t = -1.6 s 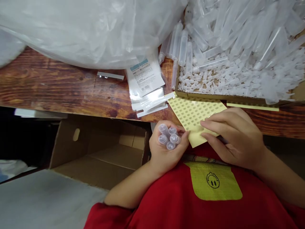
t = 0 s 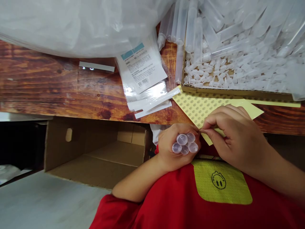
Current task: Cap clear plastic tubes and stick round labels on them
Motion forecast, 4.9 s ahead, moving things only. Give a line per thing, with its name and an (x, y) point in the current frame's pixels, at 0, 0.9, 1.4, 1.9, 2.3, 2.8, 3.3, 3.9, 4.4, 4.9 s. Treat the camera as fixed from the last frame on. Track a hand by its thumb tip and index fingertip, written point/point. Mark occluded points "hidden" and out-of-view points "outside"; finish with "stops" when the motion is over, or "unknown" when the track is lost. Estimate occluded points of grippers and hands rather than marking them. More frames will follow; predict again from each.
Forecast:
bunch of clear plastic tubes: (185, 144) (177, 133) (189, 140) (196, 147) (197, 147) (195, 146) (193, 143) (203, 149) (203, 150) (196, 146)
yellow sheet of round labels: (210, 113) (210, 115) (215, 116) (218, 112) (217, 112) (217, 112) (217, 112) (212, 112) stops
left hand: (200, 139)/(196, 137) (201, 133)/(189, 131) (208, 137)/(203, 135) (209, 140)/(211, 138) (209, 141)/(210, 138) (210, 140)/(210, 138) (207, 139)/(207, 136) (220, 146)/(211, 139) (218, 144)/(208, 141) (214, 142)/(206, 137)
right hand: (207, 126)/(208, 132) (211, 134)/(204, 134) (218, 131)/(220, 136) (220, 130)/(220, 135) (222, 130)/(220, 136) (220, 130)/(219, 137) (220, 133)/(219, 138) (225, 139)/(226, 147) unknown

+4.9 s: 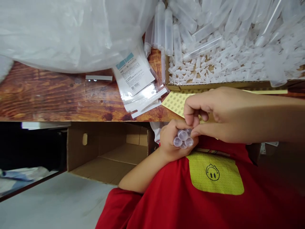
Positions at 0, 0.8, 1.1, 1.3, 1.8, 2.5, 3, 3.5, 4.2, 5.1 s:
bunch of clear plastic tubes: (183, 139) (180, 134) (181, 132) (181, 132) (178, 127) (178, 122) (179, 122) (181, 123) (183, 127) (188, 128)
yellow sheet of round labels: (180, 103) (180, 103) (180, 103) (180, 103) (180, 103) (203, 108) stops
clear plastic tube: hidden hidden (189, 126) (189, 126) (214, 108) hidden hidden hidden hidden hidden
left hand: (200, 134)/(191, 129) (192, 130)/(187, 128) (194, 132)/(187, 124) (194, 131)/(188, 119) (196, 129)/(191, 120) (201, 118)/(186, 122) (203, 118)/(186, 122) (201, 118)/(186, 124) (200, 121)/(188, 128) (200, 127)/(189, 131)

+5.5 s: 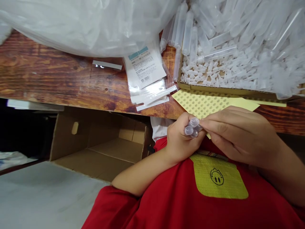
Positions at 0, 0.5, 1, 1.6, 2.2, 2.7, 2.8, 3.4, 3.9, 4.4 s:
bunch of clear plastic tubes: (193, 127) (189, 126) (186, 121) (186, 119) (190, 118) (188, 118) (188, 118) (188, 119) (186, 131) (189, 137)
left hand: (204, 127)/(196, 129) (201, 127)/(193, 127) (206, 120)/(193, 111) (207, 117)/(190, 96) (208, 120)/(190, 95) unknown
right hand: (207, 131)/(202, 129) (200, 127)/(198, 126) (263, 97)/(277, 82) (220, 118)/(213, 118) (220, 122)/(212, 119) (220, 123)/(210, 122) (220, 124)/(210, 123) (220, 120)/(214, 122) (213, 126)/(208, 131) (203, 140)/(195, 137)

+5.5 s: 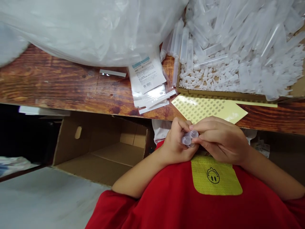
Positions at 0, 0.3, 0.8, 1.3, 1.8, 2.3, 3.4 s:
bunch of clear plastic tubes: (188, 139) (188, 143) (181, 132) (190, 130) (189, 122) (189, 124) (187, 125)
clear plastic tube: (194, 134) (200, 139) hidden hidden hidden hidden hidden
left hand: (201, 141)/(189, 135) (200, 145)/(193, 137) (201, 131)/(191, 133) (218, 126)/(202, 129) (214, 120)/(196, 124) (215, 122)/(196, 126) (209, 123)/(192, 127)
right hand: (198, 140)/(193, 141) (206, 140)/(200, 140) (283, 101)/outside (223, 120)/(218, 117) (225, 116)/(218, 116) (221, 116)/(218, 121) (219, 114)/(214, 118)

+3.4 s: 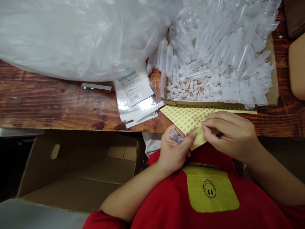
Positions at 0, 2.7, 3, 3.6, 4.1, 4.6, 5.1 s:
bunch of clear plastic tubes: (176, 137) (186, 168) (184, 164) (184, 161) (184, 160) (186, 162) (176, 150)
yellow sheet of round labels: (192, 122) (197, 125) (197, 125) (197, 125) (197, 125) (197, 125) (194, 126)
left hand: (198, 133)/(182, 139) (204, 182)/(184, 169) (201, 179)/(182, 167) (202, 178)/(182, 164) (211, 186)/(183, 163) (216, 187)/(186, 164) (196, 152)/(189, 145)

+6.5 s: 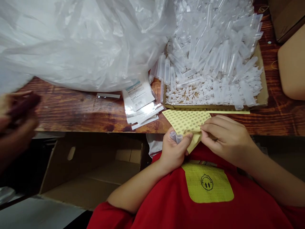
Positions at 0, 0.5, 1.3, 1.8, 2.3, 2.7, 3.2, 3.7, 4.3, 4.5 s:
bunch of clear plastic tubes: (175, 137) (177, 136) (178, 150) (176, 149) (140, 171) (133, 184) (139, 169) (140, 167) (87, 155) (87, 153)
left hand: (198, 133)/(186, 134) (198, 133)/(187, 136) (193, 159)/(176, 151) (190, 157)/(175, 150) (167, 168)/(138, 170) (164, 188)/(137, 178) (169, 168)/(142, 166) (164, 153)/(141, 163) (97, 139)/(90, 144) (98, 138)/(92, 143)
right hand: (205, 129)/(202, 136) (212, 122)/(209, 127) (187, 158)/(181, 157) (188, 159)/(178, 159) (156, 144)/(167, 138) (163, 161)/(158, 165) (160, 166)/(164, 165) (146, 166)/(164, 162) (75, 132)/(98, 143) (74, 137)/(101, 141)

